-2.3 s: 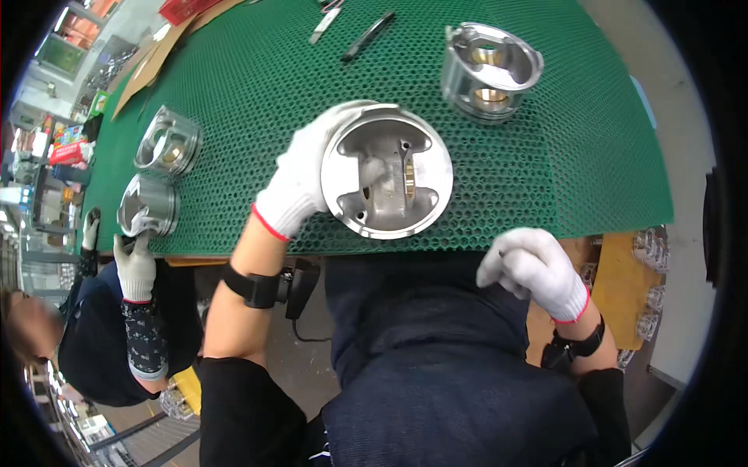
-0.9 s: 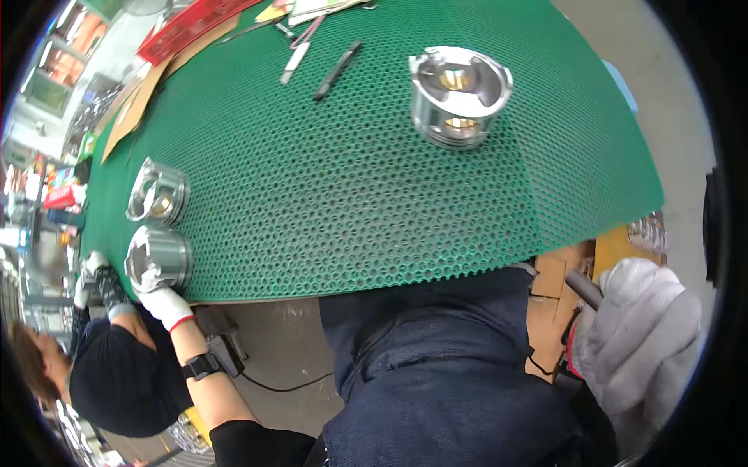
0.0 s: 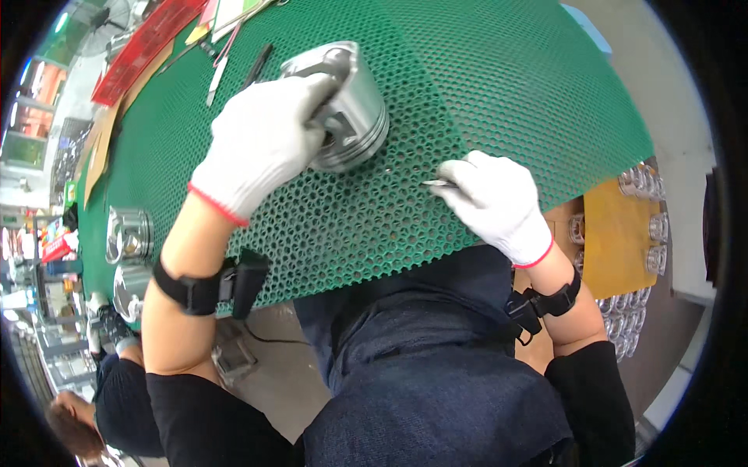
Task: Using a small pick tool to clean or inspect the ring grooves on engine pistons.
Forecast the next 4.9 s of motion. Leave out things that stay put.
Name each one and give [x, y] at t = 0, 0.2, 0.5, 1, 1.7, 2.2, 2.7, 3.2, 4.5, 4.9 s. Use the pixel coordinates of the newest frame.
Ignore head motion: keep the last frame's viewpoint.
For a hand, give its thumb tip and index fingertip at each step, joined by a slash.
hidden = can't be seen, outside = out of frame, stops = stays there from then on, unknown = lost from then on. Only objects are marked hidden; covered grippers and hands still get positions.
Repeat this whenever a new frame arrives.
silver engine piston: [342, 107] [261, 190] [232, 220] [275, 243] [361, 240] [348, 215] [257, 219] [313, 255] [165, 268] [158, 270]
small metal pick tool: [439, 183] [453, 175] [473, 162] [474, 170] [374, 250] [408, 278] [421, 253] [437, 222] [439, 65] [439, 65]
left hand: [312, 118]/[322, 83] [225, 199]/[222, 158] [211, 236]/[206, 209] [262, 235]/[242, 200] [345, 206]/[350, 165] [332, 149]/[359, 115] [297, 278]/[200, 217] [302, 225]/[298, 174] [162, 284]/[147, 274] [325, 392]/[330, 391]
right hand: [440, 191]/[453, 181] [447, 182]/[451, 172] [459, 175]/[459, 163] [469, 181]/[458, 166] [379, 256]/[399, 248] [418, 275]/[447, 261] [407, 293]/[404, 294] [425, 244]/[415, 254] [492, 198]/[472, 180] [509, 388]/[509, 382]

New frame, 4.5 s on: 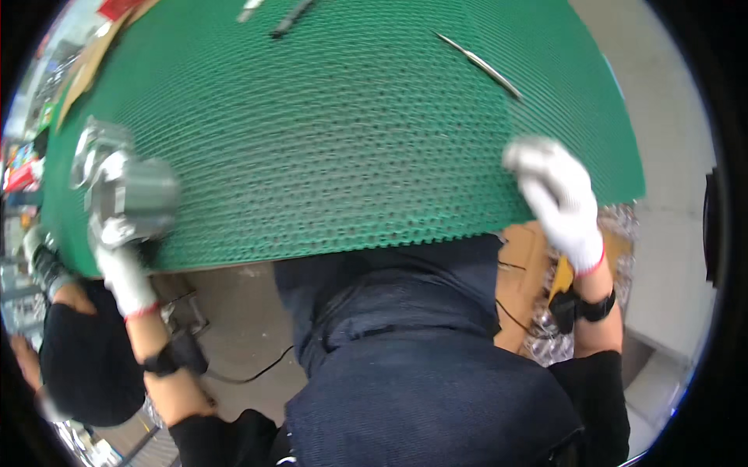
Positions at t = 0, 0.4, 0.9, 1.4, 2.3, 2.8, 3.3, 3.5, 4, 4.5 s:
left hand: [124, 222]/[109, 209] [284, 366]/[289, 366] [273, 335]/[281, 333] [265, 321]/[275, 316] [267, 323]/[279, 312] [241, 284]/[256, 273] [228, 271]/[248, 261] [212, 269]/[234, 258] [171, 232]/[198, 217] [189, 217]/[219, 209]
right hand: [521, 185]/[508, 162] [481, 380]/[480, 375] [488, 351]/[487, 349] [492, 321]/[490, 320] [510, 296]/[505, 297] [453, 401]/[450, 401] [468, 398]/[461, 394] [488, 355]/[483, 358] [506, 366]/[512, 368] [500, 335]/[504, 335]

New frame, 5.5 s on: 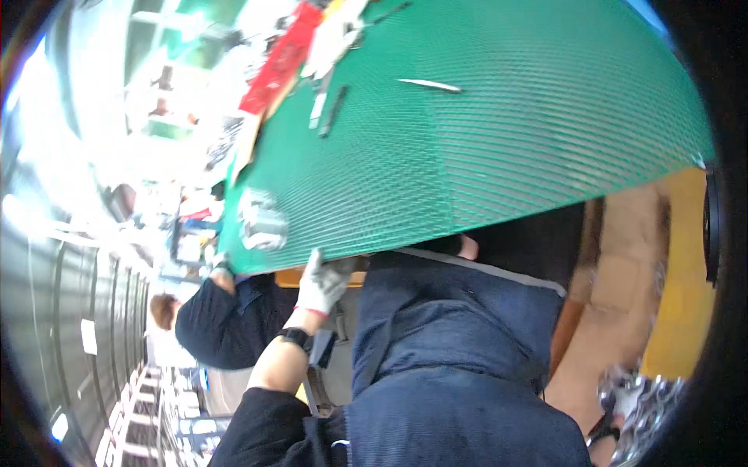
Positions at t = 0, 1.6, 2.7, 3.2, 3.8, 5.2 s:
silver engine piston: hidden [341, 176] [320, 227] [328, 229] [305, 237] [287, 224]
silver engine piston: hidden [292, 137] [299, 159] stops
silver engine piston: hidden [318, 89] [325, 129] stops
small metal pick tool: [431, 84] hidden [432, 90] [435, 186] hidden hidden
left hand: [320, 255]/[329, 247] [313, 299]/[341, 284] [336, 256]/[333, 241] [337, 260]/[327, 240] [315, 230]/[303, 198] [292, 250]/[277, 219]
right hand: [622, 388]/[646, 378] [347, 151]/[327, 119] [434, 99]/[432, 83] [430, 155]/[420, 130] [387, 246]/[379, 224] [381, 275]/[377, 266]

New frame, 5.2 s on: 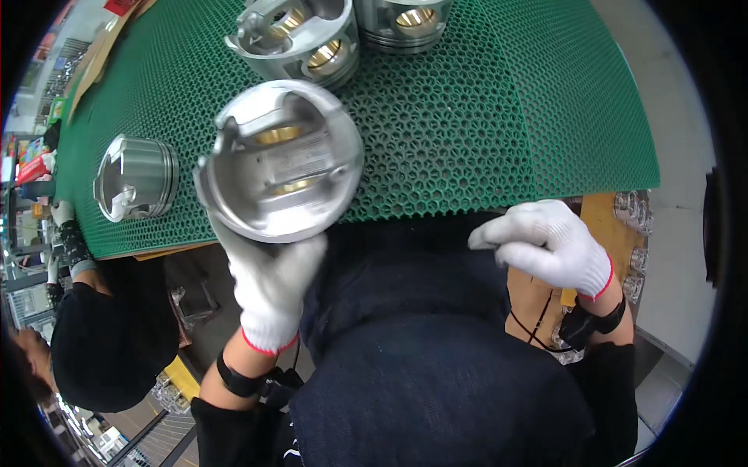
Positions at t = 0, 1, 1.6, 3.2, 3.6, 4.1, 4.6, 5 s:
silver engine piston: [280, 161] [433, 197] [298, 172] [142, 144] stops
silver engine piston: [296, 41] [296, 41] [296, 41] [321, 162] [457, 209] [433, 172] [300, 163] [338, 155]
small metal pick tool: hidden [463, 168] hidden hidden [483, 179] [469, 236] [494, 253] [496, 221]
left hand: [306, 223]/[214, 148] [420, 175]/[444, 109] [274, 163]/[248, 110] [296, 160]/[272, 106] [442, 188]/[470, 130] [451, 103]/[467, 79] [306, 183]/[232, 129] [281, 185]/[242, 131]
right hand: [503, 260]/[477, 245] [469, 188]/[460, 201] [535, 180]/[534, 171] [525, 166]/[521, 158] [486, 199]/[478, 204] [484, 236]/[512, 230] [506, 270]/[507, 264] [522, 280]/[503, 287]

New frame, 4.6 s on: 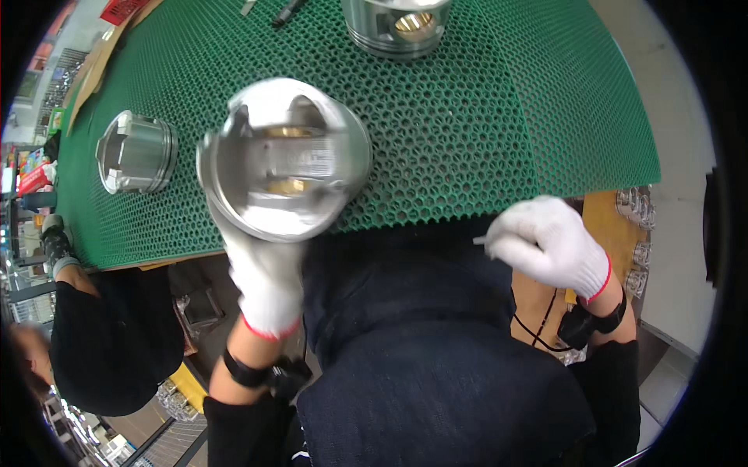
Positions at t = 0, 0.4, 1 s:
silver engine piston: [285, 160] [321, 151] [457, 171]
small metal pick tool: [482, 241] [480, 207] [473, 146]
left hand: [290, 178]/[220, 129] [268, 182]/[231, 132] [431, 151]/[454, 92]
right hand: [494, 256]/[496, 251] [512, 266]/[494, 275] [480, 164]/[463, 182]

